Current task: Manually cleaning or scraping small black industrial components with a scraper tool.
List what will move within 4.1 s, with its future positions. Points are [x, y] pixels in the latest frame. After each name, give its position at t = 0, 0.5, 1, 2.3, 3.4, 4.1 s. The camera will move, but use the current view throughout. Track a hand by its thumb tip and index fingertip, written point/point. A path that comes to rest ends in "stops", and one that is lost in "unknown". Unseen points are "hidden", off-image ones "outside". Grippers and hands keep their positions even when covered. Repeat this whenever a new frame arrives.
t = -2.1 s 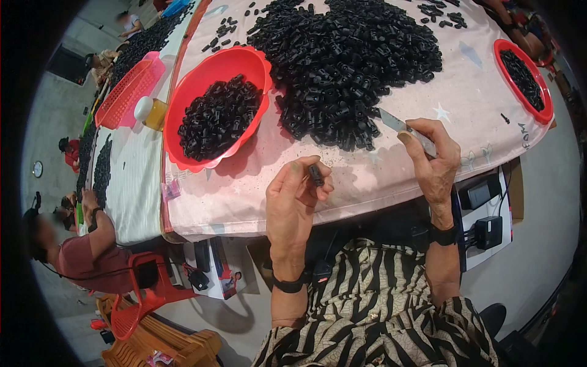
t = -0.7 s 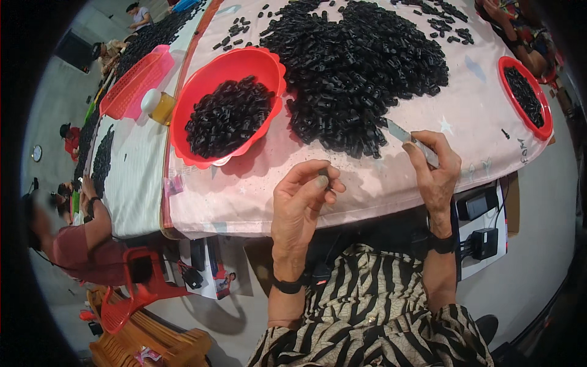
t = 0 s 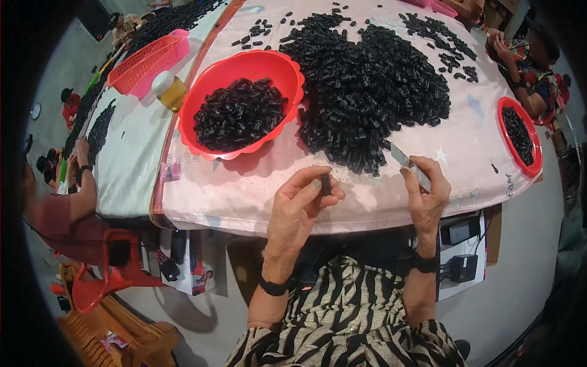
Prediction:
metal scraper blade: [407, 163] [346, 202] [341, 203] [340, 195] stops
left hand: [315, 182]/[325, 169] [319, 190]/[330, 177] [317, 195]/[327, 180] [319, 192]/[325, 177] stops
right hand: [407, 169]/[414, 161] [349, 207]/[357, 193] [345, 208]/[353, 197] [343, 203]/[351, 192] stops

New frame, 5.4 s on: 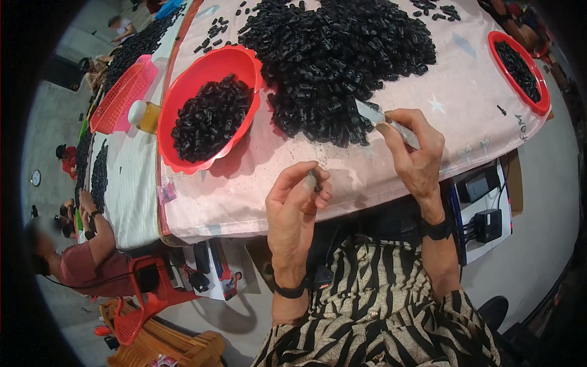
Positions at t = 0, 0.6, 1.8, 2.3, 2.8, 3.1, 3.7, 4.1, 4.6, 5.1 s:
metal scraper blade: [382, 121] [328, 189] [319, 186] [317, 184] [389, 117] [399, 112] [395, 115] [394, 115] [342, 178] [331, 175]
left hand: [311, 182]/[314, 166] [300, 186]/[304, 162] [296, 182]/[300, 162] [298, 189]/[299, 163] [300, 185]/[303, 160] [306, 183]/[309, 167] [313, 183]/[316, 163] [308, 185]/[312, 168] [295, 175]/[301, 167] [304, 179]/[313, 165]
right hand: [385, 125]/[390, 118] [334, 195]/[339, 180] [325, 194]/[333, 181] [321, 193]/[331, 182] [389, 122]/[398, 118] [400, 117]/[406, 110] [394, 119]/[401, 113] [395, 121]/[402, 113] [346, 185]/[352, 169] [334, 182]/[338, 169]

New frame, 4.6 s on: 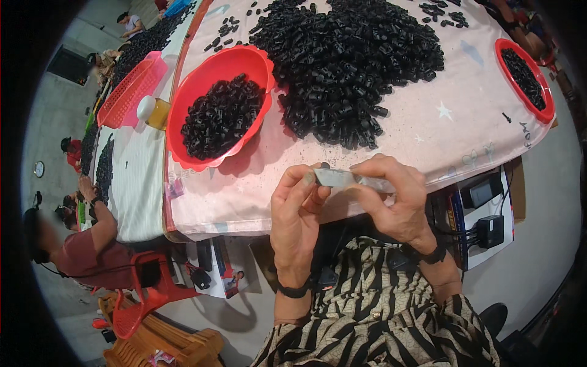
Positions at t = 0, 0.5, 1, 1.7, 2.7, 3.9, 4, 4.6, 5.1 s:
metal scraper blade: [350, 180] [339, 177] [353, 165] [331, 194] [332, 188] [393, 119] [393, 119] [342, 189] [340, 188]
small black plastic component: [323, 172] [325, 184] [333, 183] [314, 178] [318, 175] [325, 177] [326, 176] [319, 174] [320, 175]
left hand: [303, 176]/[310, 168] [312, 179]/[321, 166] [320, 182]/[328, 169] [301, 183]/[310, 166] [308, 184]/[314, 166] [326, 185]/[324, 162] [327, 188]/[325, 161] [307, 183]/[312, 159] [309, 183]/[315, 161]
right hand: [354, 186]/[360, 171] [342, 183]/[346, 171] [356, 171]/[361, 157] [339, 205]/[343, 184] [336, 196]/[343, 183] [394, 124]/[398, 117] [394, 125]/[399, 118] [346, 198]/[354, 181] [345, 195]/[351, 181]

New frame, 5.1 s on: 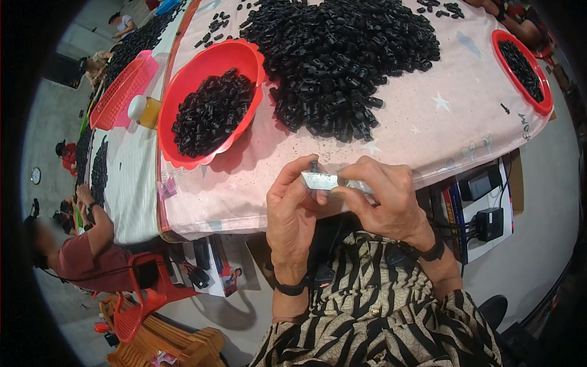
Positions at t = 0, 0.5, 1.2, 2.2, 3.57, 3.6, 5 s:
metal scraper blade: [336, 183] [335, 185] [355, 159] [396, 99] [395, 104] stops
small black plastic component: hidden hidden hidden hidden [337, 142] [336, 145] [322, 164]
left hand: [303, 178]/[309, 155] [300, 180]/[308, 157] [303, 177]/[308, 154] [317, 180]/[318, 153] [336, 150]/[331, 138] [334, 154]/[330, 140] [317, 172]/[315, 167]
right hand: [341, 190]/[347, 175] [342, 192]/[347, 175] [349, 170]/[360, 159] [399, 101]/[402, 98] [396, 108]/[402, 104] stops

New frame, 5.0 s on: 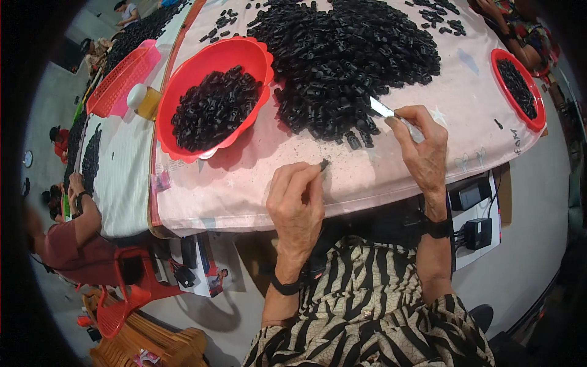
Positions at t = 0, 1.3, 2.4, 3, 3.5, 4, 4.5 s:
metal scraper blade: [393, 117] [400, 114] [328, 184] [322, 176] [345, 165] [358, 158] [358, 155]
small black plastic component: [322, 166] [319, 166] [308, 170] [306, 172] [304, 171] [309, 174] [311, 171]
left hand: [316, 175]/[315, 169] [310, 169]/[316, 151] [294, 177]/[303, 159] [298, 177]/[304, 159] [291, 171]/[300, 154] [305, 178]/[308, 159] [313, 181]/[311, 157]
right hand: [394, 120]/[400, 116] [398, 122]/[404, 106] [333, 191]/[342, 176] [328, 185]/[335, 174] [348, 171]/[352, 160] [359, 165]/[366, 153] [357, 160]/[365, 149]

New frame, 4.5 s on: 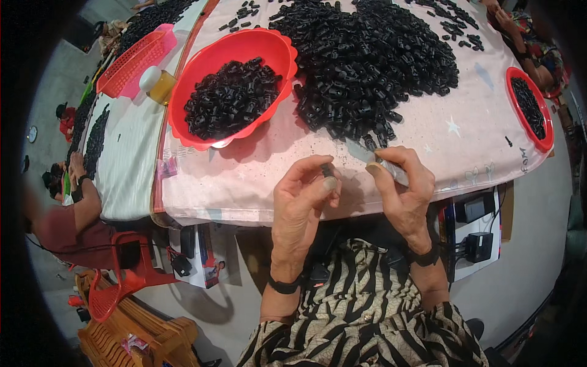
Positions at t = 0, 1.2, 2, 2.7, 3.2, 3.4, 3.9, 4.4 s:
metal scraper blade: [375, 160] [423, 123] [418, 124] stops
small black plastic component: [370, 142] [370, 142] [366, 157] [340, 171] [335, 173] [338, 177] [334, 173] [332, 175]
left hand: [329, 181]/[328, 157] [330, 140]/[328, 133] [362, 163]/[365, 142] [338, 183]/[339, 155] [332, 177]/[336, 161] [325, 171]/[336, 158] [330, 178]/[335, 161] [334, 181]/[335, 163]
right hand: [374, 165]/[383, 154] [423, 125]/[428, 122] [419, 128]/[424, 127] [417, 130]/[423, 126] stops

